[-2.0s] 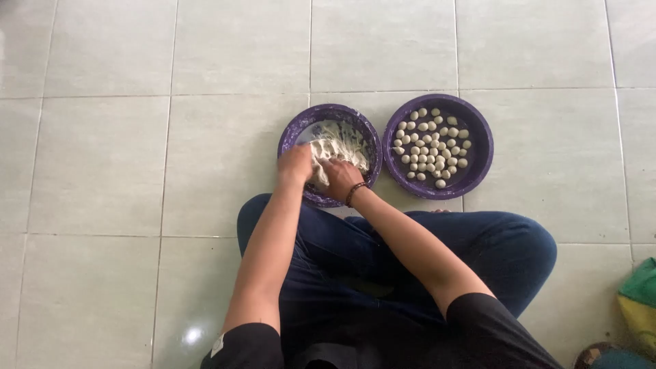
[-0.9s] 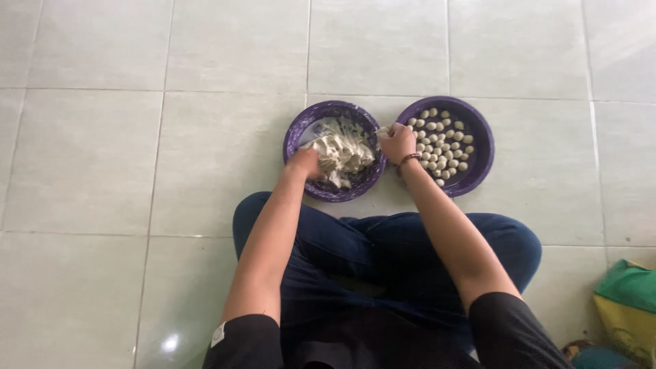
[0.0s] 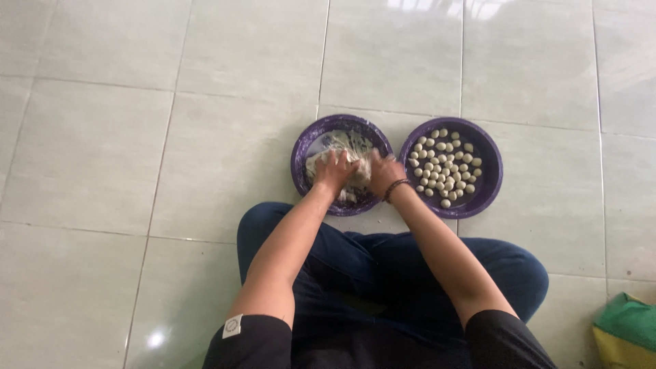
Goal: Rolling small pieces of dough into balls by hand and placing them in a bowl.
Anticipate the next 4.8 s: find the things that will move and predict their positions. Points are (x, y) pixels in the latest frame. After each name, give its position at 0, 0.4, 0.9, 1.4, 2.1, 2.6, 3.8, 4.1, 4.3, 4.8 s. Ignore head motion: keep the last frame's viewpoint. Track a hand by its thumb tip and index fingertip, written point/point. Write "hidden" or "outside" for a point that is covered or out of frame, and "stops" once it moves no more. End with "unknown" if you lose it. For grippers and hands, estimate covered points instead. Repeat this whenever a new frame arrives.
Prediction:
large lump of pale dough: (340, 167) (341, 170) (341, 172) (341, 172) (343, 175) (350, 176) (345, 176) (350, 179) stops
left hand: (330, 184)/(359, 163) (353, 163)/(353, 164) (349, 165)/(352, 163) (350, 194)/(351, 163) (368, 191)/(344, 160) (343, 172)/(342, 170) (338, 184)/(341, 159) (347, 178)/(353, 163) (352, 165)/(350, 164) (346, 175)/(348, 166)
right hand: (373, 175)/(375, 152) (374, 176)/(377, 173) (366, 182)/(374, 180) (356, 172)/(361, 175) (370, 183)/(376, 167) (370, 184)/(371, 176) (353, 175)/(358, 176) (361, 185)/(362, 175) (372, 180)/(365, 174) (370, 187)/(368, 175)

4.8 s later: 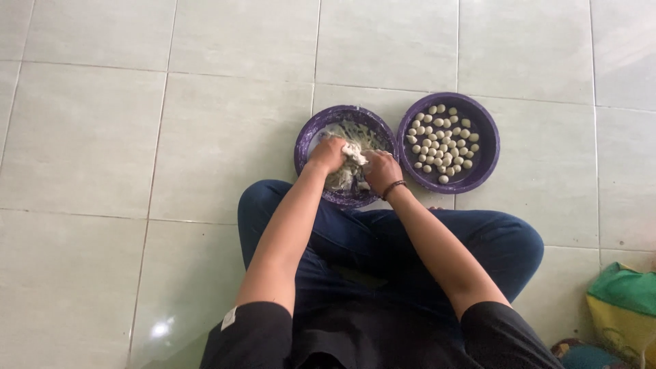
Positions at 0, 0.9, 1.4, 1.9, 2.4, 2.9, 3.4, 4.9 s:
large lump of pale dough: (347, 161) (340, 152) (350, 137) (350, 140) (348, 153) (358, 148) (356, 153) (337, 143)
small piece of dough: hidden hidden hidden hidden (368, 142) (367, 138) (406, 123) (376, 144)
dough-smeared purple bowl: (345, 157) (345, 157) (345, 157) (345, 157) (345, 157) (345, 157) (345, 157) (328, 136)
left hand: (342, 157)/(343, 148) (331, 153)/(339, 154) (336, 145)/(339, 140) (332, 146)/(336, 148) (333, 152)/(335, 156) (369, 148)/(373, 125) (344, 149)/(342, 150) (348, 167)/(347, 167)
right hand: (366, 168)/(363, 156) (348, 159)/(352, 160) (341, 162)/(345, 141) (344, 158)/(347, 157) (362, 149)/(363, 145) (369, 143)/(368, 134) (407, 124)/(409, 119) (376, 148)/(375, 139)

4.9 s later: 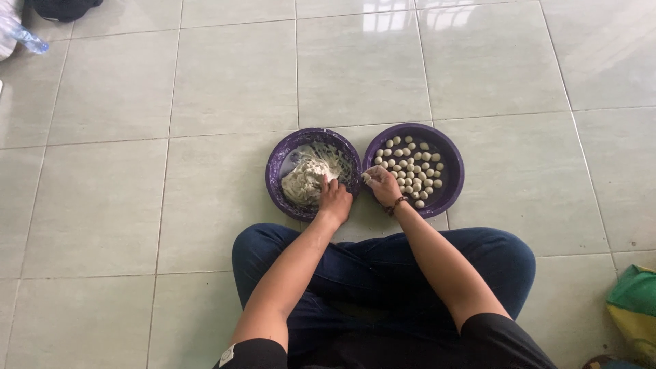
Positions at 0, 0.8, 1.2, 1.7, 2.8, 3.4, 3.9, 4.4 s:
small piece of dough: (366, 177) (348, 185) (346, 185) (339, 183) hidden hidden hidden hidden
dough-smeared purple bowl: (314, 174) (309, 158) stops
left hand: (342, 202)/(342, 202) (325, 148)/(369, 148) (324, 152)/(375, 153) (307, 156)/(356, 145) (331, 170)/(378, 157) (323, 179)/(359, 151) (319, 174)/(356, 149) (330, 175)/(369, 153)
right hand: (367, 180)/(365, 173) (353, 189)/(350, 182) (354, 192)/(350, 180) (360, 191)/(359, 179) (351, 190)/(363, 144) (344, 185)/(364, 148) (346, 231)/(348, 179) (359, 196)/(375, 149)

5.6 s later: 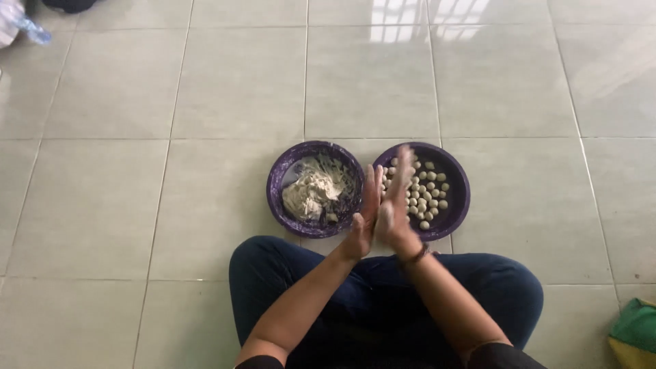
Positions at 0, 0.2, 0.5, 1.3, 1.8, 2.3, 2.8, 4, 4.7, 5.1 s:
left hand: (354, 214)/(369, 168) (342, 210)/(351, 164) (347, 221)/(362, 172) (351, 220)/(364, 162) (361, 213)/(376, 164) (346, 213)/(358, 167) (348, 213)/(369, 160) (351, 291)/(368, 227) (353, 326)/(373, 240) (350, 297)/(366, 240)
right hand: (385, 207)/(401, 156) (369, 236)/(382, 181) (381, 208)/(397, 158) (393, 209)/(397, 163) (400, 209)/(416, 147) (370, 212)/(384, 169) (389, 209)/(401, 154) (382, 299)/(396, 233) (390, 318)/(403, 250) outside/(391, 297)

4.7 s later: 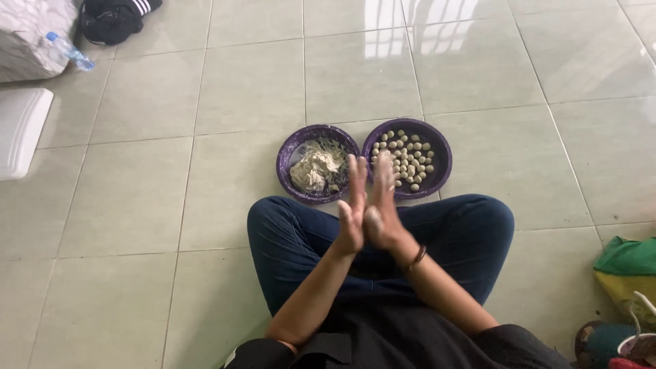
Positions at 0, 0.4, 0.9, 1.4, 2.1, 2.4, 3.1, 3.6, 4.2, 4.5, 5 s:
left hand: (336, 202)/(352, 151) (336, 197)/(349, 159) (343, 207)/(357, 158) (355, 207)/(361, 152) (353, 214)/(365, 159) (359, 219)/(372, 160) (362, 219)/(370, 163) (375, 200)/(367, 154) (350, 208)/(364, 158) (359, 208)/(366, 158) (376, 204)/(376, 159)
right hand: (368, 208)/(377, 158) (367, 243)/(364, 179) (374, 219)/(377, 160) (370, 211)/(381, 151) (370, 209)/(398, 148) (369, 214)/(403, 153) (389, 208)/(401, 149) (374, 235)/(387, 173) (373, 227)/(382, 165) (382, 215)/(390, 158) (384, 205)/(390, 157)

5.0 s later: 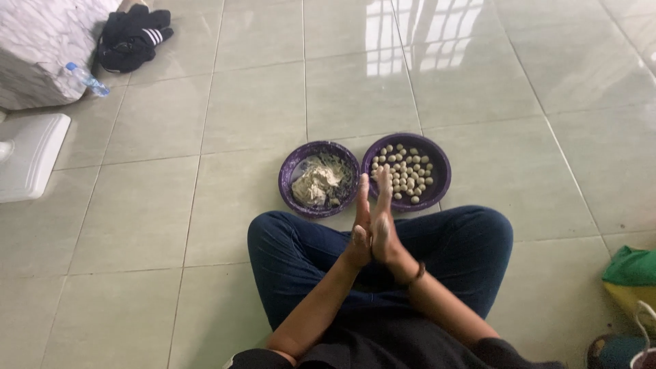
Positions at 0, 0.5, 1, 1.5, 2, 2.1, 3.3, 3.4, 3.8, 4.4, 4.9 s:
left hand: (369, 214)/(369, 170) (352, 224)/(360, 172) (364, 228)/(372, 178) (348, 219)/(354, 172) (359, 234)/(366, 176) (361, 236)/(370, 179) (346, 224)/(348, 167) (341, 225)/(355, 168) (337, 219)/(344, 160) (360, 225)/(363, 172) (348, 224)/(363, 173)
right hand: (378, 215)/(383, 168) (379, 214)/(383, 172) (385, 216)/(391, 171) (376, 225)/(382, 176) (387, 225)/(389, 173) (388, 212)/(391, 161) (375, 215)/(372, 162) (376, 205)/(372, 153) (371, 213)/(366, 158) (379, 243)/(377, 180) (380, 238)/(387, 162)

